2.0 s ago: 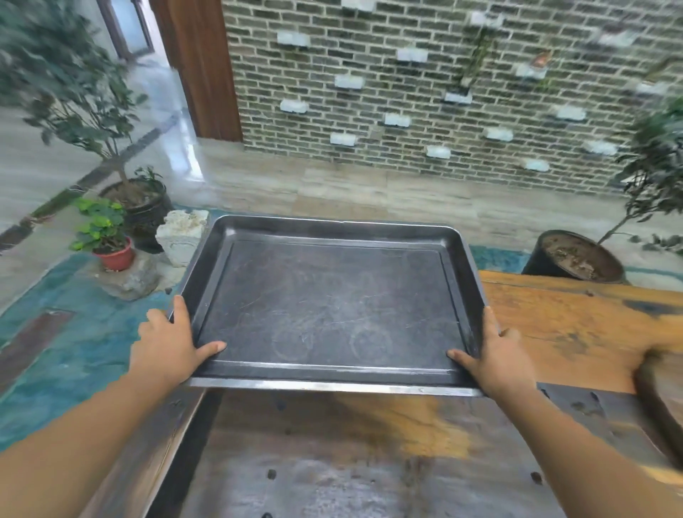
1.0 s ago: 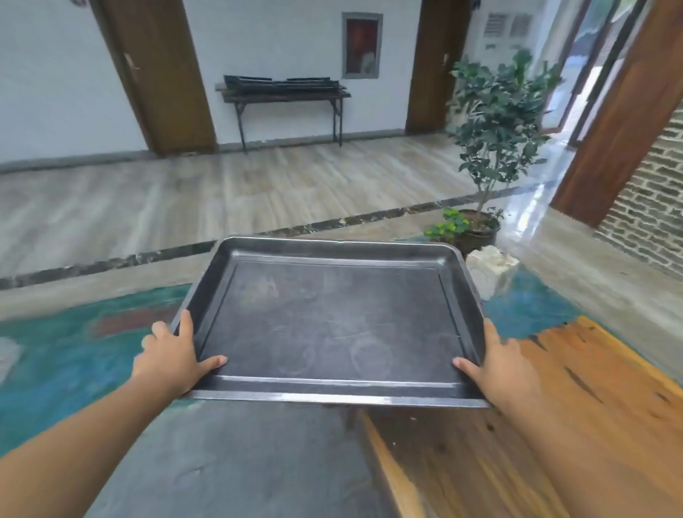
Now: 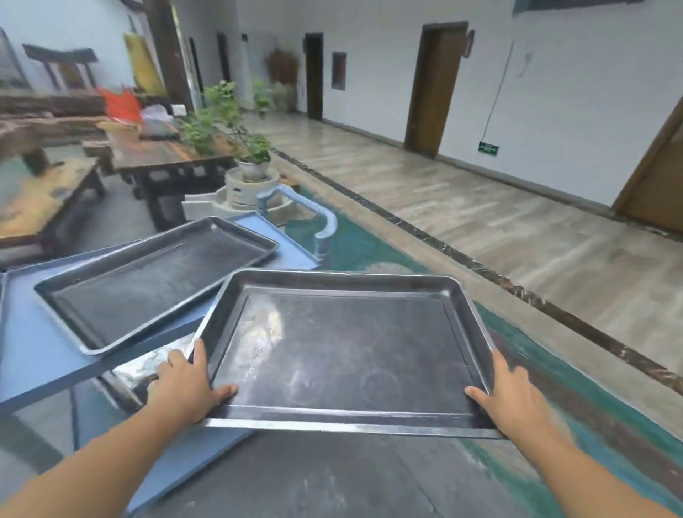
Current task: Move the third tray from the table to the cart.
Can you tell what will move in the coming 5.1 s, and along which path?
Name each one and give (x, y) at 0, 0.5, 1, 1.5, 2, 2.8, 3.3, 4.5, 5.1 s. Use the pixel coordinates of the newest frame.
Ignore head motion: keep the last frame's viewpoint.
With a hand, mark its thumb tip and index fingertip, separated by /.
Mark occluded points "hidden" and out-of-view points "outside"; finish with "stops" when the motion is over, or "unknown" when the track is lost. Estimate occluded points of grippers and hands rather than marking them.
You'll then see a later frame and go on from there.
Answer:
rectangular steel tray: (346, 350) (324, 380) (255, 392) (218, 419) (223, 418) (232, 435) (230, 427) (234, 422) (227, 412)
left hand: (241, 383)/(196, 338) (190, 479)/(99, 462) (162, 514)/(70, 509) outside (192, 505)/(144, 503) (197, 492)/(155, 491) (195, 485)/(157, 481) (217, 472)/(196, 469) (215, 452)/(193, 452)
right hand: (467, 388)/(497, 352) (402, 362)/(413, 326) (366, 375)/(371, 342) (346, 414)/(350, 384) (319, 407)/(323, 387) (302, 409)/(301, 389) (300, 404)/(297, 388) (276, 431)/(280, 410) (269, 414)/(273, 395)

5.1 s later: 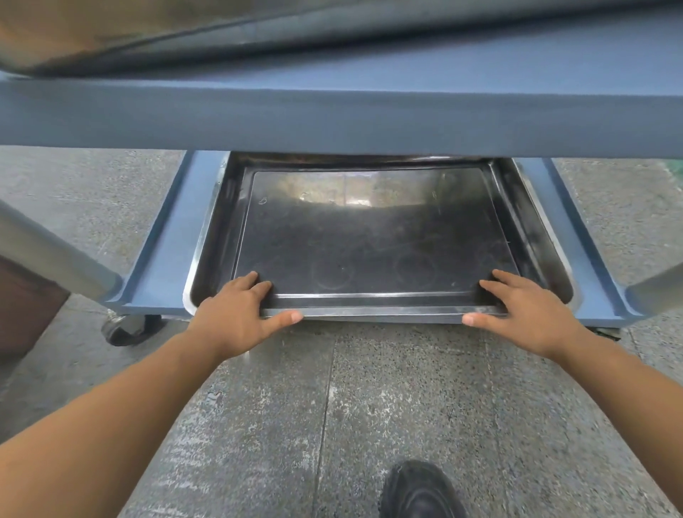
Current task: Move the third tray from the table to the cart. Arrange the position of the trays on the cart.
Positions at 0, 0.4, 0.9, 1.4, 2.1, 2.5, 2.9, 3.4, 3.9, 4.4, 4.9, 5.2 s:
rectangular steel tray: (376, 230) (375, 209) (365, 204) (366, 205) (177, 105) stops
left hand: (301, 314)/(269, 279) (312, 297)/(277, 270) (324, 287)/(286, 272) (327, 289)/(288, 275) (299, 315)/(287, 313) unknown
right hand: (464, 317)/(481, 277) (464, 289)/(490, 267) (465, 258)/(498, 238) (466, 258)/(504, 230) (468, 302)/(481, 294) unknown

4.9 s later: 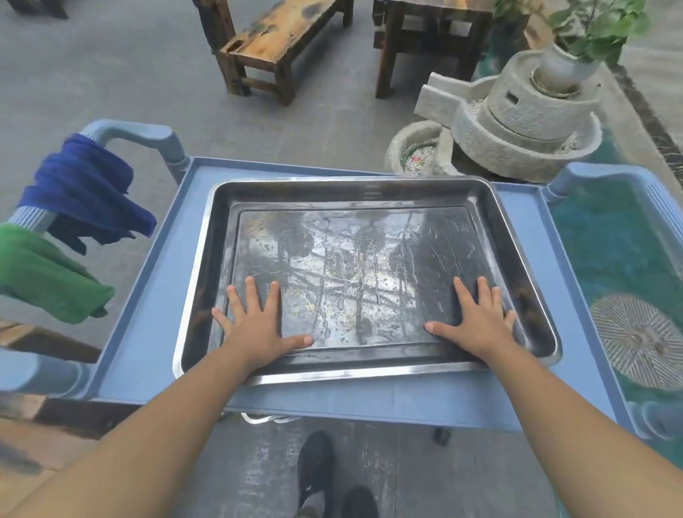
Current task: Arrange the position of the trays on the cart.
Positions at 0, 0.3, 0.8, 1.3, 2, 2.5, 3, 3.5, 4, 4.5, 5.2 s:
rectangular steel tray: (361, 276) (361, 274) (362, 275) (362, 298) (360, 311) (361, 313) (352, 316) stops
wet shiny steel tray: (256, 419) (256, 419) (256, 419) (256, 419) (256, 419) (256, 419) (256, 419) (256, 419) (336, 359) (334, 349) (354, 337)
left hand: (315, 337)/(274, 281) (304, 331)/(273, 273) (303, 333)/(283, 281) (301, 362)/(280, 305) (295, 378)/(275, 319) (291, 374)/(274, 342) (283, 515)/(275, 493) (289, 441)/(281, 433) (308, 365)/(299, 350) (330, 382)/(303, 346) (324, 368)/(310, 341)
right hand: (425, 325)/(457, 279) (417, 333)/(457, 289) (425, 343)/(453, 294) (431, 373)/(460, 319) (431, 388)/(461, 333) (432, 387)/(461, 341) outside/(463, 470) (405, 452)/(413, 438) (393, 362)/(407, 342) (391, 366)/(407, 332) (394, 370)/(415, 347)

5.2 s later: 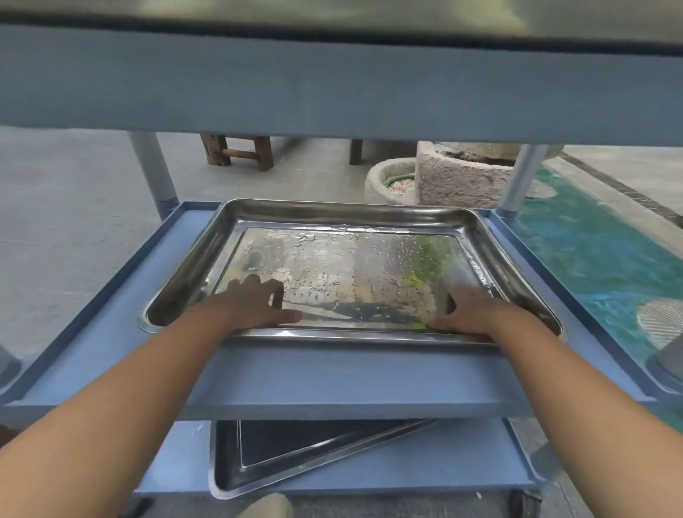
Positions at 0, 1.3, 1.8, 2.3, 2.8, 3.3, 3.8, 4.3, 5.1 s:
rectangular steel tray: (315, 440) (315, 440) (315, 440) (315, 440) (315, 440) (315, 440) (336, 405) (333, 401) (346, 398)
wet shiny steel tray: (350, 273) (349, 296) (347, 302) (347, 303) (334, 303) stops
left hand: (303, 319)/(280, 300) (286, 342)/(260, 305) (285, 353)/(256, 310) (283, 354)/(255, 329) (311, 414)/(298, 402) (293, 483)/(293, 467) (291, 454)/(274, 442) (311, 462)/(281, 435) (298, 437)/(280, 419)
right hand: (424, 324)/(449, 298) (430, 339)/(448, 300) (433, 349)/(451, 307) (438, 353)/(453, 314) (427, 417)/(415, 365) (399, 492)/(393, 458) (377, 440)/(386, 411) (378, 435)/(392, 410) (387, 437)/(400, 418)

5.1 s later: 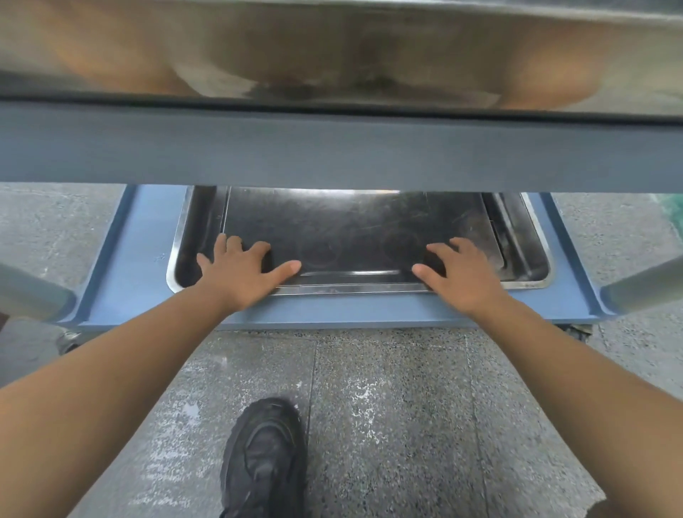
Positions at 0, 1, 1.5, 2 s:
rectangular steel tray: (361, 219) (353, 229) (352, 238) (346, 245)
left hand: (295, 263)/(270, 245) (311, 257)/(279, 214) (306, 271)/(278, 224) (302, 287)/(274, 237)
right hand: (416, 265)/(432, 246) (405, 252)/(432, 219) (406, 267)/(434, 228) (406, 286)/(436, 243)

